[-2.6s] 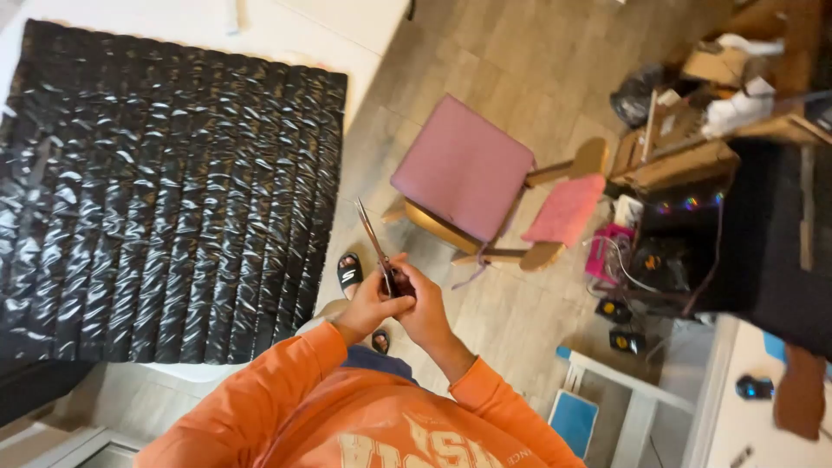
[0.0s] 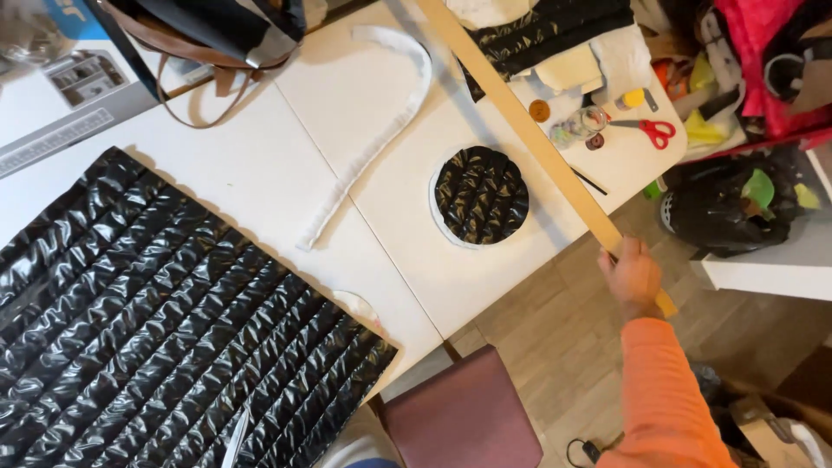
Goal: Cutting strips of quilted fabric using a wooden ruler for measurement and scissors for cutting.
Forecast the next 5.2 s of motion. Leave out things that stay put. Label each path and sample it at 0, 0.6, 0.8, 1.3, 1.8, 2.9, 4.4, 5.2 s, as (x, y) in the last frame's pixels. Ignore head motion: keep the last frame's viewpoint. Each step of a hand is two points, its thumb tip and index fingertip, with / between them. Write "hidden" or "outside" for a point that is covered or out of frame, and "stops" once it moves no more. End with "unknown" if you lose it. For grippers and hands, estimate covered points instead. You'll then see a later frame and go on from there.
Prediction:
metal tailor's scissors: (234, 448) outside outside (159, 410) stops
long wooden ruler: (533, 137) (477, 374) (438, 453) outside outside outside outside outside
large black quilted fabric panel: (150, 358) (150, 358) (150, 358) (150, 358) (150, 358) (150, 358) (100, 376) (123, 372)
left hand: (266, 463)/(258, 440) outside outside outside outside outside outside (110, 458)/(170, 385)
right hand: (603, 254)/(627, 241) outside outside outside outside outside outside outside

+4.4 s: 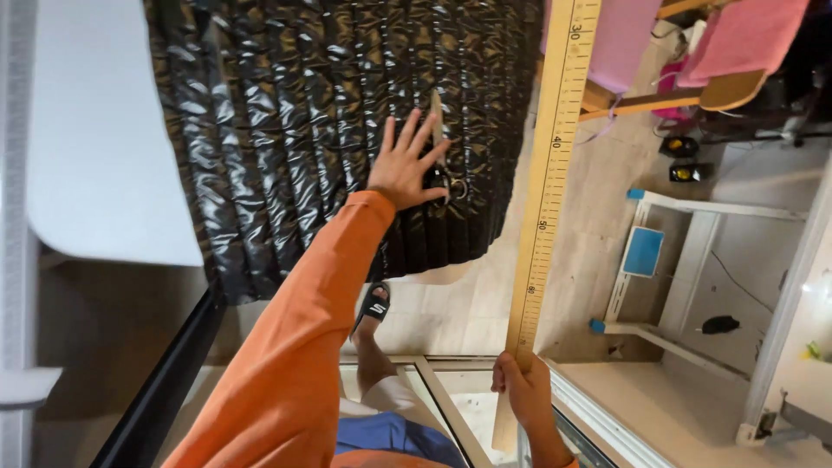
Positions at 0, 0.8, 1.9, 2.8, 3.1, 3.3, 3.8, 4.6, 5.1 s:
long wooden ruler: (546, 202) (484, 192) (340, 212) (341, 256) (333, 250) (332, 250) (324, 243) stops
large black quilted fabric panel: (341, 124) (389, 36) (326, 157) stops
left hand: (451, 197)/(452, 139) (447, 65)/(420, 9) (364, 239)/(371, 245) (311, 245)/(316, 216) (307, 235)/(311, 215) (305, 231)/(307, 220) (317, 239)/(313, 243) stops
right hand: (503, 358)/(499, 385) (490, 369)/(496, 387) (439, 359)/(453, 351) (418, 395)/(430, 388) (404, 396)/(418, 387) (397, 397)/(412, 386) (389, 396)/(404, 387) (381, 398)/(396, 389) (376, 401)/(393, 392)

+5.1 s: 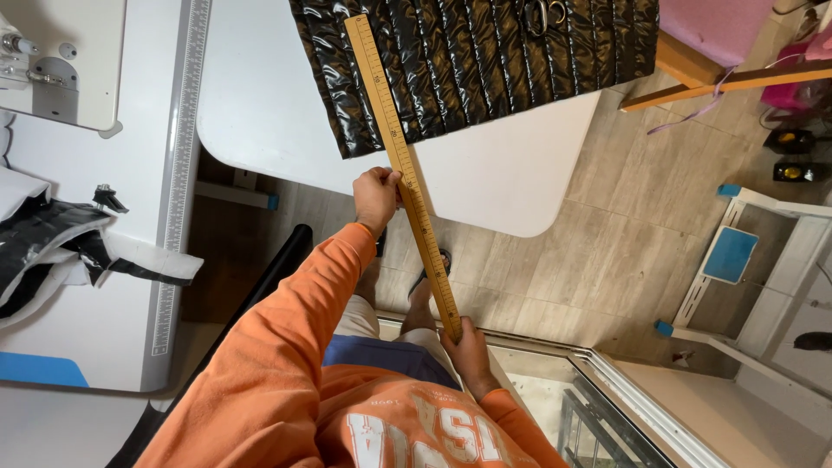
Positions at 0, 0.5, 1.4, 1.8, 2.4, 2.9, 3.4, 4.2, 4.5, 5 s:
long wooden ruler: (407, 178) (407, 180) (403, 170) (401, 168) (401, 169) (409, 175) (451, 93) (330, 36) (334, 83) (315, 61)
large black quilted fabric panel: (477, 45) (477, 45) (477, 45) (477, 45) (477, 45) (477, 45) outside outside outside outside
left hand: (405, 173)/(401, 178) (399, 177)/(400, 182) (403, 174)/(398, 178) (404, 174)/(399, 178) (402, 174)/(397, 180) (393, 162)/(393, 175) (423, 171)/(401, 115) (461, 261)/(465, 213) (381, 178)/(377, 170) outside
right hand: (440, 332)/(455, 328) (441, 336)/(455, 331) (438, 332)/(454, 329) (437, 332)/(453, 329) (436, 330)/(451, 329) (446, 333)/(457, 332) (482, 287)/(495, 285) (450, 189)/(464, 167) (449, 205)/(463, 184) (442, 218)/(453, 193)

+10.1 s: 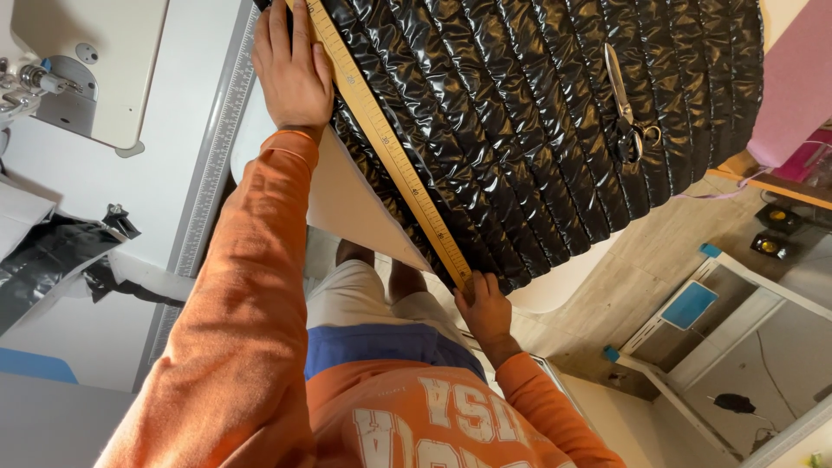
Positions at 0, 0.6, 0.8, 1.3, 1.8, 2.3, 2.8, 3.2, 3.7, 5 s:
long wooden ruler: (377, 130) (430, 141) (505, 174) (517, 286) (506, 288) (506, 282) (499, 276) stops
left hand: (316, 45)/(298, 1) (327, 122)/(290, 86) (376, 216)/(351, 193) (477, 287)/(464, 269) (485, 270)/(475, 247) (495, 273)/(485, 249) stops
right hand: (456, 291)/(475, 271) (524, 317)/(538, 297) (579, 342)/(599, 329) (590, 402)/(602, 385) (569, 410)/(580, 393) (570, 406)/(581, 392) (564, 402)/(574, 389) stops

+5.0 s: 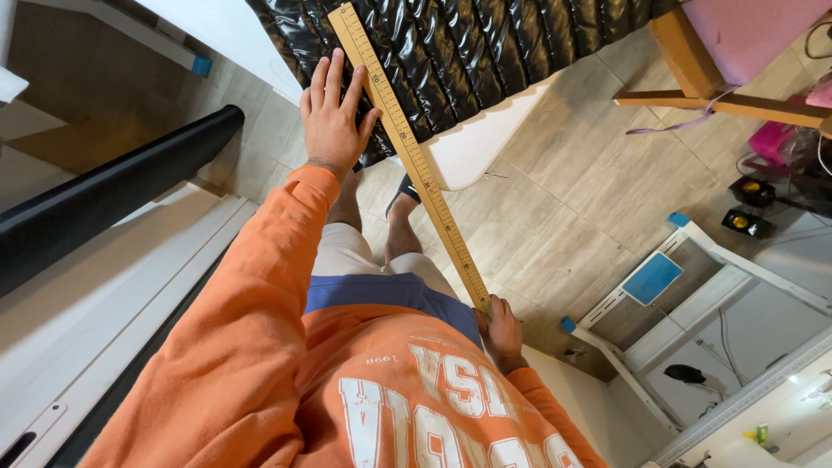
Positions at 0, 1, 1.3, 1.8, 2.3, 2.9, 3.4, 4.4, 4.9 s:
long wooden ruler: (413, 159) (415, 160) (419, 162) (421, 164) (418, 164) (418, 164) (427, 177) outside outside
large black quilted fabric panel: (442, 42) (442, 42) (442, 42) (442, 42) (442, 42) (442, 42) (442, 42) (442, 42) outside
left hand: (379, 107)/(361, 64) (379, 106)/(362, 64) (378, 105)/(360, 61) (370, 109)/(360, 60) (358, 105)/(360, 61) (353, 102)/(360, 62) (345, 119)/(335, 71) (300, 196)/(291, 189) (363, 148)/(345, 148)
right hand: (474, 308)/(488, 297) (475, 311)/(486, 296) (488, 317)/(491, 299) (482, 324)/(492, 296) (480, 324)/(487, 300) (480, 320)/(485, 299) (481, 327)/(491, 315) (640, 142)/(661, 140) (728, 34)/(754, 18)

